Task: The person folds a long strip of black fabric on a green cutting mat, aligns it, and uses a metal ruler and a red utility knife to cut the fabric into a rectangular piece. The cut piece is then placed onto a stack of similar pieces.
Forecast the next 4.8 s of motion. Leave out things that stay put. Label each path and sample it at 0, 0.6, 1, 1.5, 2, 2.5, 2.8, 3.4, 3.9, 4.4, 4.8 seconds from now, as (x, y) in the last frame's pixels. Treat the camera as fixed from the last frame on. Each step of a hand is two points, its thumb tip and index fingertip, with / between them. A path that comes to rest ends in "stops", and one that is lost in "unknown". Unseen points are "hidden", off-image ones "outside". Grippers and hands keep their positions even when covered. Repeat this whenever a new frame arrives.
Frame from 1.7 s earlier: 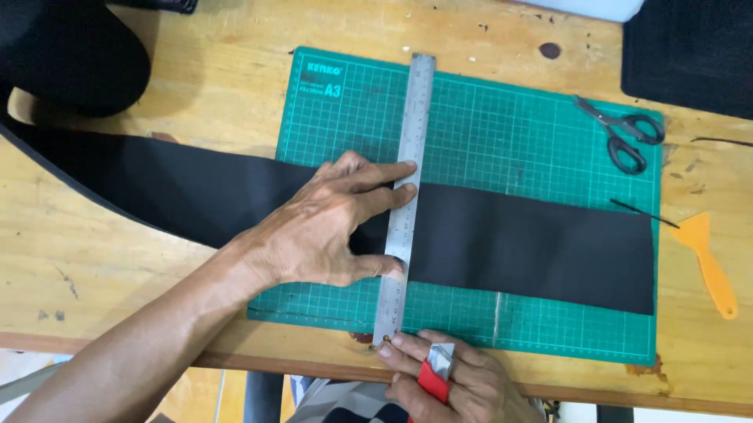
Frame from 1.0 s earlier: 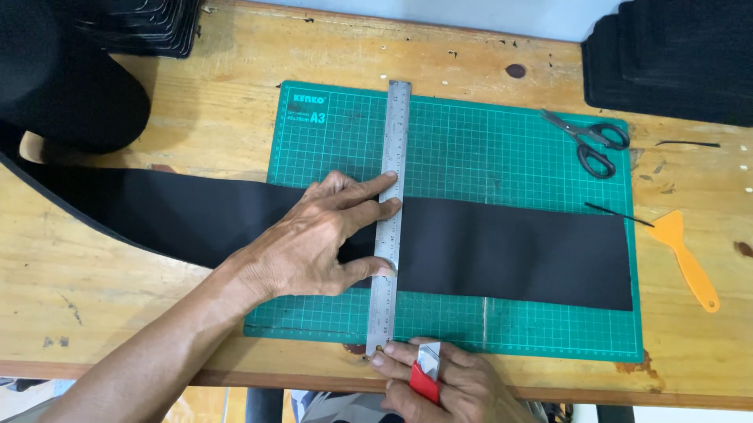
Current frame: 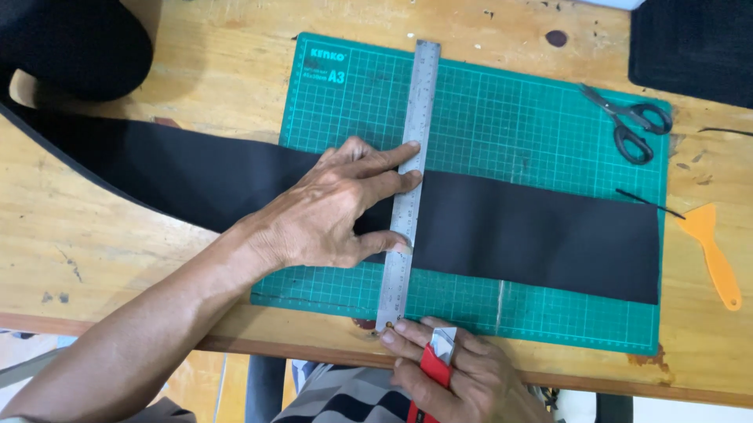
red utility knife: (434, 371) (433, 378) (434, 377) (435, 377) (436, 378) (434, 380) (434, 380) (433, 380) (433, 378) (432, 382) (434, 393)

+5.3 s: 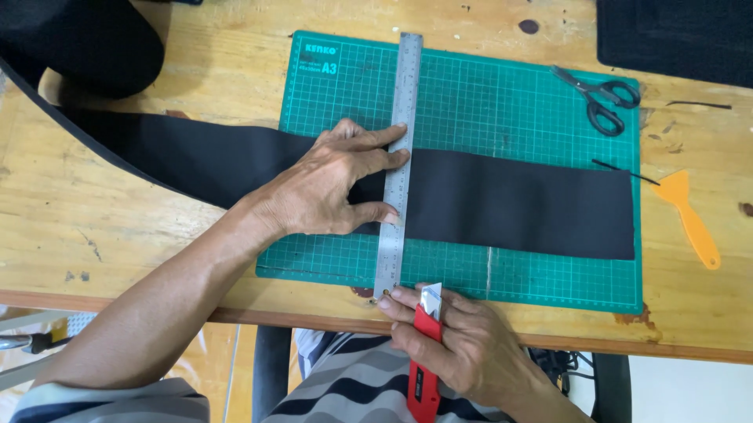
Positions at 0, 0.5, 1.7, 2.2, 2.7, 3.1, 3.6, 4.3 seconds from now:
right hand: (393, 339)/(387, 320) (394, 346)/(383, 313) (390, 346)/(378, 314) (390, 347)/(377, 316) (388, 350)/(383, 323) (385, 347)/(380, 319) (389, 345)/(378, 314) (390, 353)/(389, 342)

